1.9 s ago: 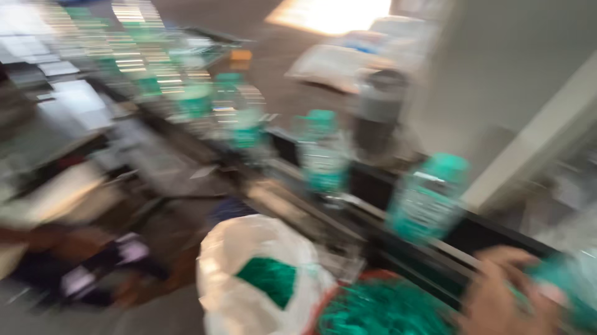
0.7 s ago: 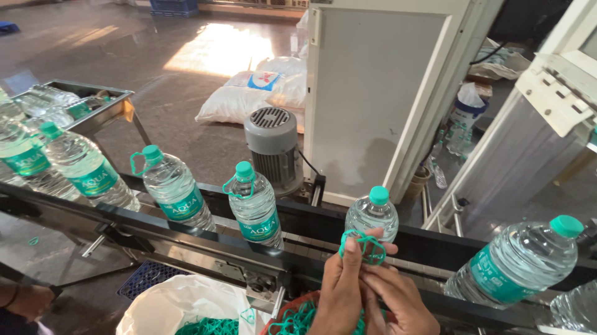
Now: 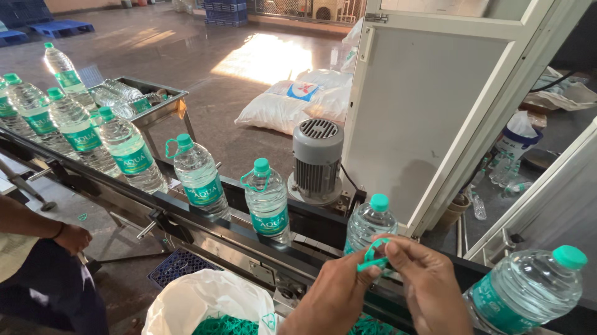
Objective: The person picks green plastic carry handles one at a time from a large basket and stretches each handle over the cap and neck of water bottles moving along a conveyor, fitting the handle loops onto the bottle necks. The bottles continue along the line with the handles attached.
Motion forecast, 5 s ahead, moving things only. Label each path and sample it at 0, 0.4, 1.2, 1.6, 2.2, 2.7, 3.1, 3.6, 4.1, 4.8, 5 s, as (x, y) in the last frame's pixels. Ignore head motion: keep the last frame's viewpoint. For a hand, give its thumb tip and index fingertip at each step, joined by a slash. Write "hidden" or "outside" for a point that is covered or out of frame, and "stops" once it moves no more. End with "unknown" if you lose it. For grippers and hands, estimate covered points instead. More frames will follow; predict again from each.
green plastic carry handle: (375, 254) (401, 241) (365, 201) (355, 216) stops
green plastic carry handle: hidden hidden hidden (337, 253) (545, 271) (499, 258) stops
left hand: (372, 267)/(375, 245) (391, 273)/(412, 255) (358, 205)/(352, 186) (345, 228)/(337, 200) (504, 261)/(503, 243) (470, 249)/(472, 230) outside outside outside outside outside
right hand: (395, 249)/(381, 245) (411, 226)/(400, 226) (375, 198)/(377, 191) (377, 240)/(376, 227) (548, 269)/(555, 259) (510, 267)/(510, 248) outside outside outside outside outside

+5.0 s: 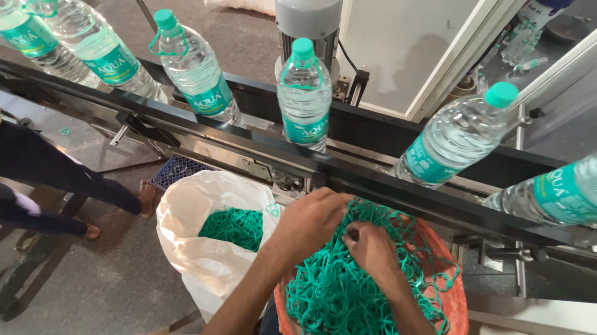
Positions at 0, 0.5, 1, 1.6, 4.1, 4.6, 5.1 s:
green plastic carry handle: hidden (491, 151) (421, 101) stops
green plastic carry handle: hidden hidden hidden (536, 263) outside stops
green plastic carry handle: hidden hidden hidden hidden hidden outside (458, 85)
left hand: (340, 211)/(347, 199) (447, 154)/(445, 130) (445, 136)/(441, 105) (495, 260)/(512, 249) outside outside outside
right hand: (344, 237)/(350, 230) (483, 166)/(488, 148) (465, 170)/(467, 161) (518, 285)/(494, 272) (580, 256)/(574, 231) outside outside

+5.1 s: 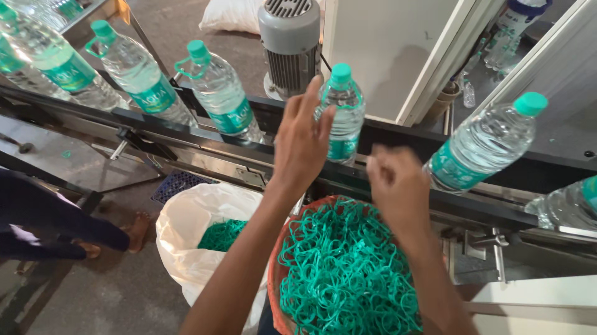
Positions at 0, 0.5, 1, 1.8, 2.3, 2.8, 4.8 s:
green plastic carry handle: hidden hidden hidden hidden (393, 182) (540, 76) (419, 53)
right hand: (373, 166)/(380, 165) (305, 182)/(311, 175) (327, 124)/(332, 117) (366, 140)/(366, 133) (393, 205)/(392, 205) (544, 76)/(545, 70) (571, 111)/(574, 99)

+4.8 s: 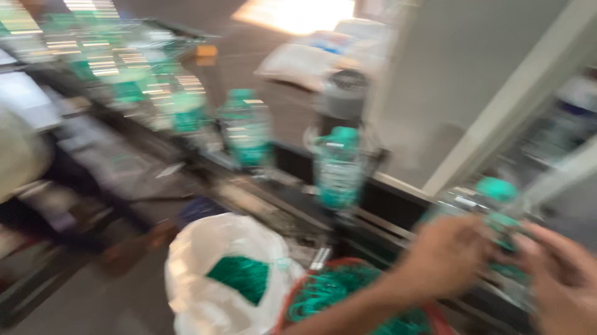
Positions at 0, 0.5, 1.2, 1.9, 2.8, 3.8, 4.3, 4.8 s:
green plastic carry handle: (504, 237) (450, 174) (426, 165) stops
green plastic carry handle: hidden hidden hidden (456, 329) outside stops
left hand: (488, 240)/(494, 244) (432, 178)/(434, 163) (413, 327)/(412, 314) outside/(443, 320) (523, 233)/(511, 201) outside outside outside
right hand: (522, 235)/(529, 222) (458, 187)/(464, 170) (420, 317)/(424, 309) (452, 334)/(454, 320) (540, 268)/(546, 249) outside outside outside

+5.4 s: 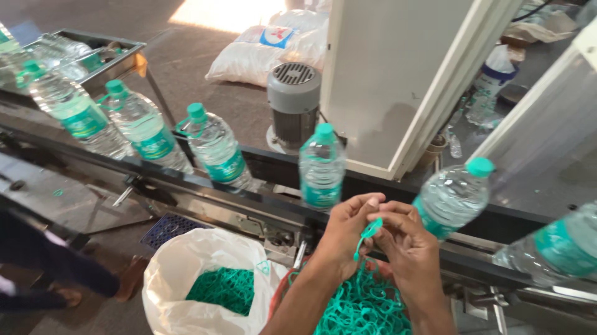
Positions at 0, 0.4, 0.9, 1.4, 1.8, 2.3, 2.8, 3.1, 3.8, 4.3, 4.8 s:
green plastic carry handle: (368, 235) (485, 171) (453, 161) (429, 160) stops
green plastic carry handle: hidden hidden hidden hidden (472, 296) (558, 180) (481, 161) stops
green plastic carry handle: hidden hidden hidden hidden hidden hidden hidden (449, 303) outside (527, 169) (527, 169)
left hand: (369, 196)/(379, 194) (442, 184)/(445, 164) (412, 168)/(415, 144) (380, 217)/(378, 205) (453, 301)/(455, 277) (526, 172)/(526, 157) (420, 273)/(415, 267) (432, 297)/(426, 295) outside (467, 314)/(461, 303) (588, 301)/(595, 295)
right hand: (374, 231)/(373, 216) (467, 190)/(471, 178) (441, 165)/(443, 155) (395, 307)/(395, 294) (463, 301)/(456, 293) (552, 175)/(555, 162) (409, 325)/(410, 314) (445, 334)/(444, 319) outside (471, 324)/(465, 313) outside

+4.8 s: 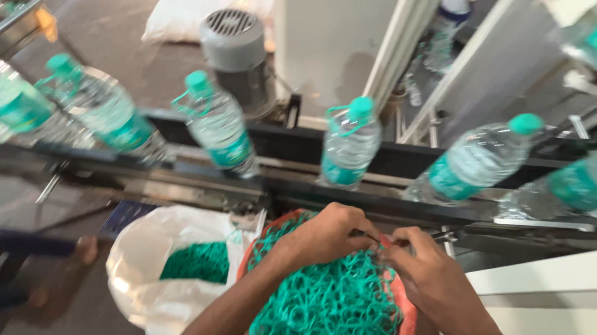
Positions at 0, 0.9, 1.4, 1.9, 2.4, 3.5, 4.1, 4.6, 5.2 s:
green plastic carry handle: (381, 246) (446, 138) (430, 129) stops
green plastic carry handle: hidden hidden (391, 239) (501, 211) outside stops
green plastic carry handle: hidden hidden hidden hidden hidden (524, 236) outside outside outside
left hand: (371, 242)/(379, 234) (422, 145)/(420, 123) (368, 251)/(367, 242) (474, 205)/(476, 208) (566, 128)/(566, 119) (516, 241)/(514, 223) outside (585, 196)/(573, 176) (512, 253)/(503, 245)
right hand: (393, 266)/(385, 254) (446, 165)/(451, 155) (397, 251)/(399, 247) (493, 223)/(503, 207) (580, 136)/(586, 128) (511, 256)/(497, 263) outside (542, 231)/(544, 226) (520, 259)/(510, 260)

